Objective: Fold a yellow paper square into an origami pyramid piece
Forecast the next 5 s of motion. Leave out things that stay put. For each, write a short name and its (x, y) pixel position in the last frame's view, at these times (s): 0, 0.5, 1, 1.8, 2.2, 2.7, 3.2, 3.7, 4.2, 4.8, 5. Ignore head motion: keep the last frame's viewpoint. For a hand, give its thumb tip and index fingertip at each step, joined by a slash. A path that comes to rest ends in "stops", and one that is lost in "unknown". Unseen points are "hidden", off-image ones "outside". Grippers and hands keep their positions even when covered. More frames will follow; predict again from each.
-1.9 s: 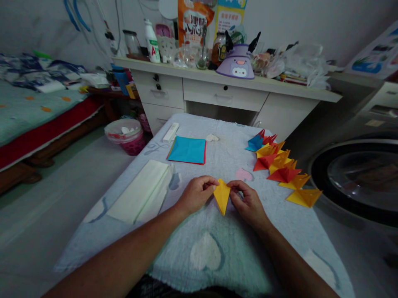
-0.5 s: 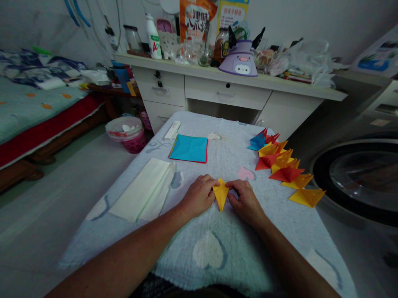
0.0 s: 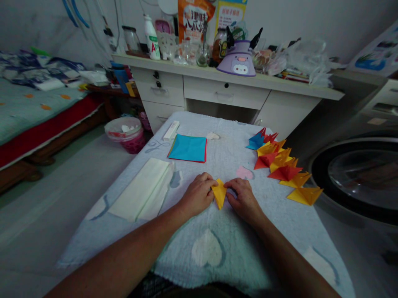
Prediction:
left hand: (211, 192)/(220, 186) (214, 185)/(217, 187) (211, 185)/(214, 182) (217, 187)/(222, 185) (216, 189)/(221, 188) (218, 191)/(221, 190) (216, 191)/(222, 191) (213, 190)/(220, 189) stops
right hand: (228, 193)/(223, 187) (227, 189)/(223, 187) (227, 189)/(224, 186) (224, 184)/(225, 184) (224, 184)/(226, 183) (227, 189)/(216, 179) (223, 186)/(217, 175) (223, 187)/(226, 186) stops

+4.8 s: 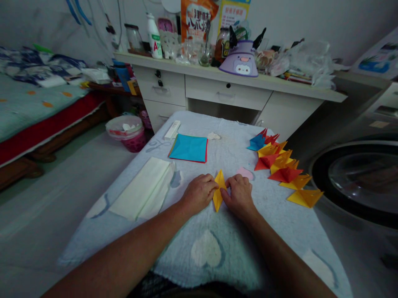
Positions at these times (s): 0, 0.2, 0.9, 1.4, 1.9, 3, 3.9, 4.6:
left hand: (214, 189)/(219, 190) (214, 190)/(219, 190) (214, 191)/(218, 189) (214, 191)/(219, 189) (219, 183)/(221, 185) (208, 186)/(217, 182) (210, 183)/(210, 183) (210, 184)/(217, 184)
right hand: (223, 189)/(226, 187) (223, 190)/(224, 188) (225, 190)/(226, 186) (222, 192)/(224, 191) (224, 188)/(222, 184) (226, 191)/(220, 184) (222, 184)/(221, 184) (227, 192)/(214, 185)

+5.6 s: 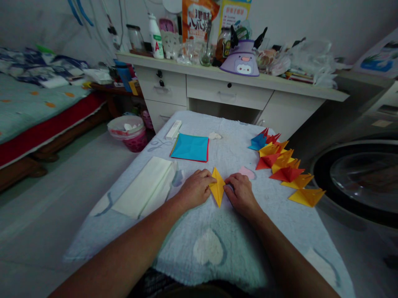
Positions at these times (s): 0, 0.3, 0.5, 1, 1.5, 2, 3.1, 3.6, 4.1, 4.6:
left hand: (207, 188)/(218, 183) (207, 187)/(217, 183) (206, 188)/(216, 183) (206, 187)/(215, 184) (209, 185)/(218, 183) (215, 184)/(219, 181) (223, 191)/(229, 180) (221, 191)/(226, 182) (221, 188)/(221, 186) (224, 189)/(224, 187)
right hand: (226, 186)/(224, 184) (226, 186)/(224, 185) (228, 187)/(223, 184) (223, 184)/(224, 182) (228, 181)/(228, 179) (231, 179)/(228, 177) (225, 187)/(226, 181) (224, 188)/(224, 181) (226, 188)/(225, 189) (226, 187)/(224, 188)

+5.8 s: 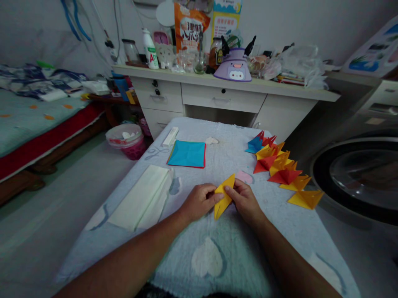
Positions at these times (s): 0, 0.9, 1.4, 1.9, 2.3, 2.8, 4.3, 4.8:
left hand: (223, 195)/(219, 201) (203, 166)/(195, 156) (200, 159)/(199, 159) (188, 151)/(191, 150) (189, 151)/(191, 151) (199, 158)/(196, 156) (190, 157)/(192, 158) (188, 159)/(193, 155)

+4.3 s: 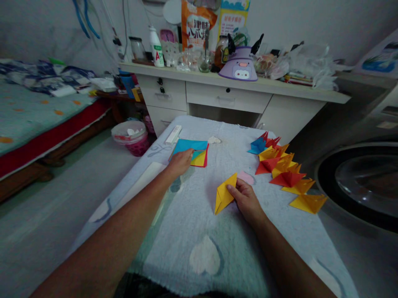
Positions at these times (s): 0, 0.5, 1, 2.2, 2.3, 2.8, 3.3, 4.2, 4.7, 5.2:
yellow folded origami paper: (225, 193) (226, 193) (226, 193) (224, 202) (224, 202) (223, 198) (219, 193) (221, 190) stops
left hand: (192, 155)/(194, 156) (191, 158)/(195, 154) (196, 166)/(202, 162) (229, 196)/(225, 201) (229, 197)/(225, 202) (227, 193)/(226, 194) (219, 186)/(221, 178) (218, 183)/(223, 180) (215, 179)/(221, 178) (220, 186)/(218, 173)
right hand: (227, 185)/(225, 183) (227, 185)/(224, 183) (226, 185)/(225, 184) (230, 184)/(232, 187) (231, 183)/(232, 187) (236, 180)/(233, 184) (227, 187)/(231, 183) (227, 190)/(226, 185) (228, 189)/(228, 185) (232, 185)/(230, 179)

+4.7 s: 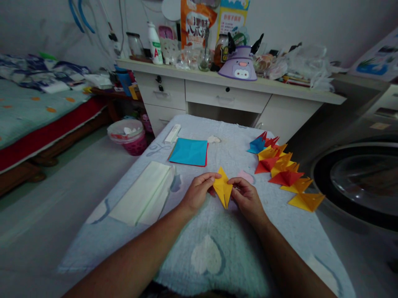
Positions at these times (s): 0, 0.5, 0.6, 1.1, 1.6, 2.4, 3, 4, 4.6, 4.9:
left hand: (216, 179)/(221, 177) (221, 185)/(218, 172) (221, 186)/(219, 173) (219, 186)/(222, 185) (209, 196)/(220, 193) (214, 187)/(216, 190) (214, 187)/(213, 188) (209, 188)/(211, 183) (215, 187)/(214, 183) (221, 185)/(220, 180)
right hand: (229, 189)/(228, 184) (233, 185)/(231, 179) (230, 186)/(229, 180) (233, 187)/(232, 186) (229, 196)/(222, 192) (226, 190)/(223, 185) (222, 188)/(223, 188) (224, 189)/(226, 184) stops

